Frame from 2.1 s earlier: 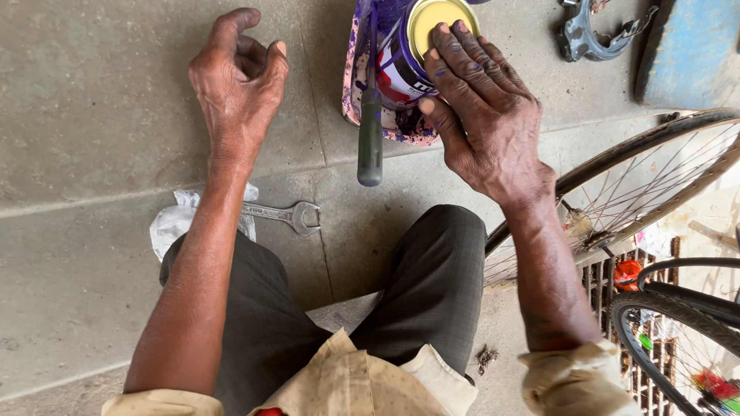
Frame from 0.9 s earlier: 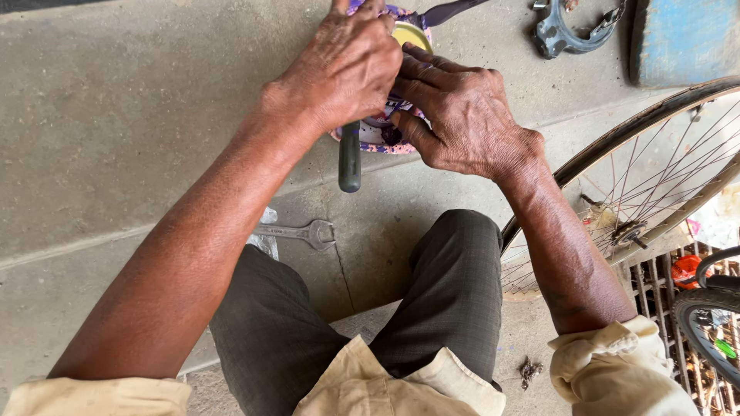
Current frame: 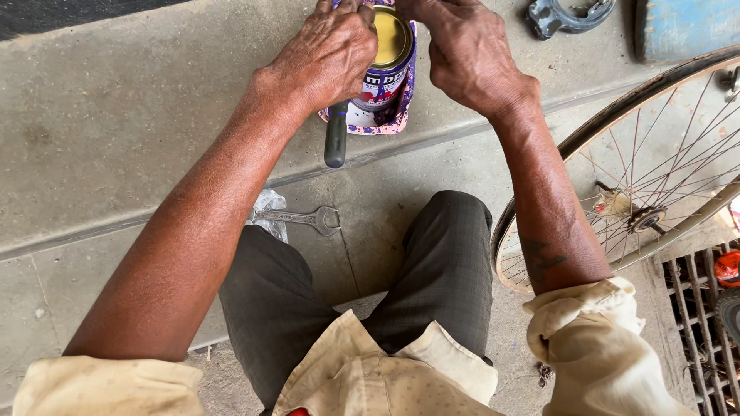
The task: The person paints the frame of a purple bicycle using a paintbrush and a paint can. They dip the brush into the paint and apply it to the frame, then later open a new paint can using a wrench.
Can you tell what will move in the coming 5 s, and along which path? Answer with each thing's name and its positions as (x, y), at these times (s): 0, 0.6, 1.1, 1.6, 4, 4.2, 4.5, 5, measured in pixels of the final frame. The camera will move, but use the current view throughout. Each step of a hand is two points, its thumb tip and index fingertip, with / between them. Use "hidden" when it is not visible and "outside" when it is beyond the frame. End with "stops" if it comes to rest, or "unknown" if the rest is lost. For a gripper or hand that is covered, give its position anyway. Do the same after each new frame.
purple paint can with gold lid: (385, 60) (386, 59) (379, 64) (371, 72) hidden (475, 80) (457, 78) (461, 84)
left hand: (353, 66)/(353, 26) (354, 69)/(357, 52) (366, 35)/(359, 41) (253, 30)/(254, 34) (223, 143)/(199, 104) (223, 138)/(199, 100) (227, 133)/(203, 112) (240, 125)/(230, 124)
right hand: (443, 34)/(403, 7) (436, 46)/(400, 22) (440, 40)/(397, 17) (395, 54)/outside unknown

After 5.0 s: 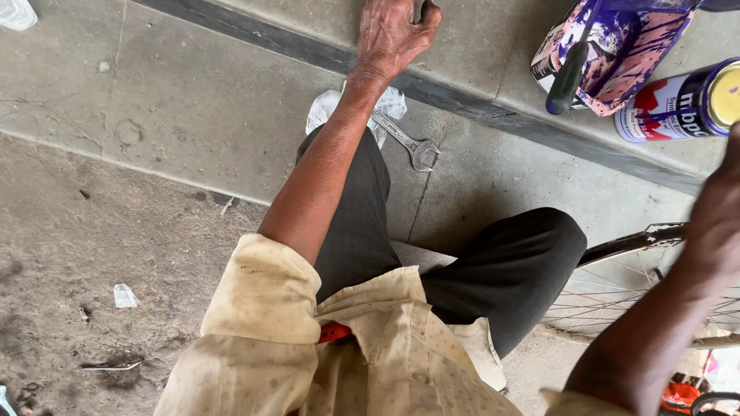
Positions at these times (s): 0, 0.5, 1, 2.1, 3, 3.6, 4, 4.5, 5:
purple paint can with gold lid: (684, 104) (684, 104) (684, 104) (699, 123) (710, 119) (710, 113) stops
large steel open-end wrench: (398, 134) (391, 132) (465, 177) outside outside outside outside outside outside
left hand: (428, 11)/(417, 3) (405, 6)/outside outside (669, 134)/(713, 93) (678, 140)/(680, 96) (670, 140)/(665, 106) (671, 142)/(699, 94) (674, 138)/(699, 93) (673, 143)/(683, 100)
right hand: (693, 163)/(710, 153) (409, 170)/(419, 135) (494, 199)/(502, 218) (700, 237)/outside (724, 228)/outside (726, 212)/outside (737, 197)/outside (721, 212)/outside (715, 215)/outside

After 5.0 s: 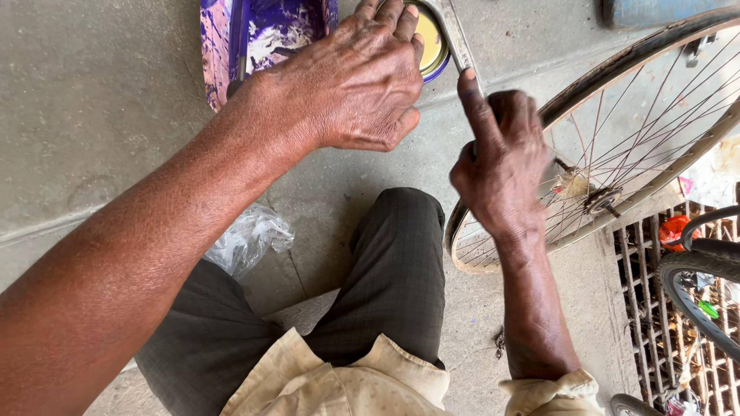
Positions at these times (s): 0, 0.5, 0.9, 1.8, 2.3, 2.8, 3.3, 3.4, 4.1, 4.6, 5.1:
purple paint can with gold lid: (427, 46) (425, 47) (421, 57) (411, 68) (408, 66) (396, 58) stops
large steel open-end wrench: (460, 52) (455, 49) (471, 79) (450, 71) (462, 73) (426, 74) (409, 76) (417, 60) (402, 69) (392, 73) (436, 60)
left hand: (406, 105)/(391, 52) (400, 107)/(383, 63) (387, 80)/(365, 66) (353, 57)/(341, 64) (342, 48)/(335, 58) (42, 55)/(55, 64) (78, 82)/(86, 78) (77, 85)/(84, 73) (71, 78)/(76, 56) (80, 79)/(83, 48) (84, 88)/(88, 54)
right hand: (502, 138)/(484, 74) (493, 138)/(474, 70) (481, 162)/(482, 102) (471, 154)/(465, 92) (471, 164)/(467, 101) (449, 152)/(439, 95) (441, 152)/(423, 91) (437, 155)/(421, 89) (435, 146)/(413, 76) (434, 152)/(412, 91) (475, 148)/(455, 90)

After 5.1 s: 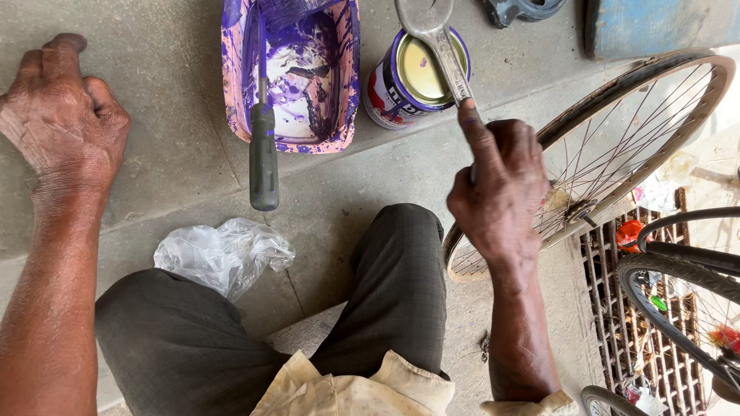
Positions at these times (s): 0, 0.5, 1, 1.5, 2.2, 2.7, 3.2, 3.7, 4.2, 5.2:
large steel open-end wrench: (457, 83) (456, 75) (433, 93) (428, 96) (463, 109) (464, 104) (463, 102) (423, 103) (419, 104) (468, 68)
left hand: (71, 98)/(78, 62) (70, 91)/(73, 53) (72, 91)/(73, 54) (66, 92)/(76, 58) (61, 103)/(70, 63) (63, 99)/(71, 61) (66, 91)/(75, 54) (69, 87)/(73, 49) (75, 81)/(75, 49) (77, 83)/(75, 46)
right hand: (490, 167)/(476, 113) (475, 162)/(465, 94) (472, 172)/(448, 113) (467, 177)/(443, 118) (481, 184)/(470, 136) (480, 180)/(472, 135) (477, 172)/(472, 128) (466, 168)/(442, 122) (462, 174)/(438, 126) (482, 152)/(469, 92)

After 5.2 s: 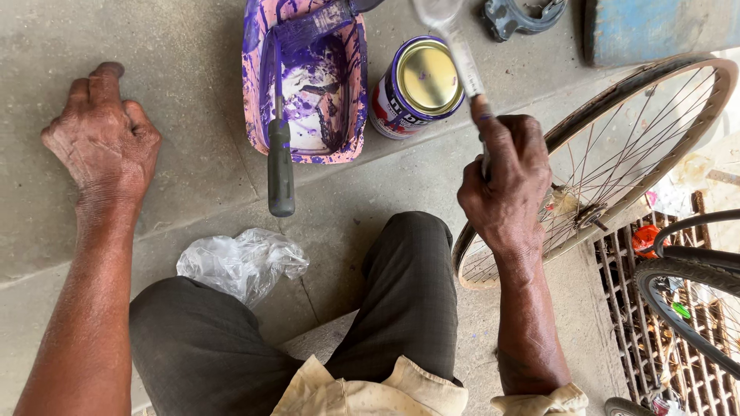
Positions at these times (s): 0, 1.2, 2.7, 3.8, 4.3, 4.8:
large steel open-end wrench: (471, 81) (450, 105) (489, 79) (439, 108) (441, 93) (473, 75)
right hand: (487, 159)/(472, 104) (477, 176)/(458, 128) (493, 161)/(487, 105) (466, 180)/(445, 127) (468, 170)/(447, 115) (485, 155)/(478, 97)

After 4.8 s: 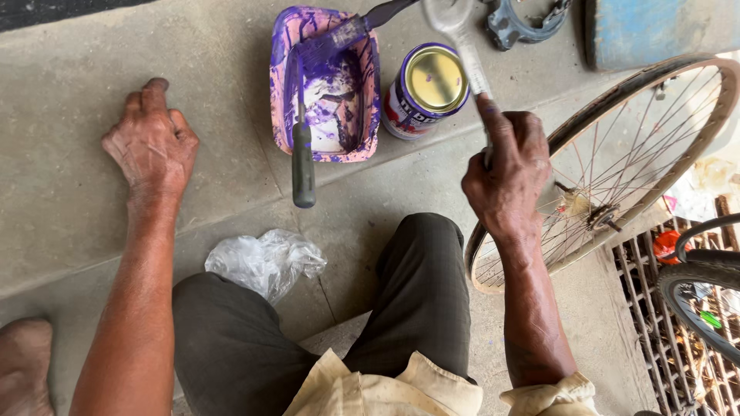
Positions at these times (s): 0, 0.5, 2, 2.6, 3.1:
large steel open-end wrench: (476, 79) (486, 98) (462, 110) stops
left hand: (159, 113)/(157, 88) (167, 112)/(162, 85) (175, 101)/(164, 77) (203, 87)/(174, 62) (47, 228)/(1, 206)
right hand: (492, 154)/(482, 98) (496, 167)/(505, 121) (406, 193)/(411, 177) (391, 193)/(395, 180) (389, 210)/(396, 183)

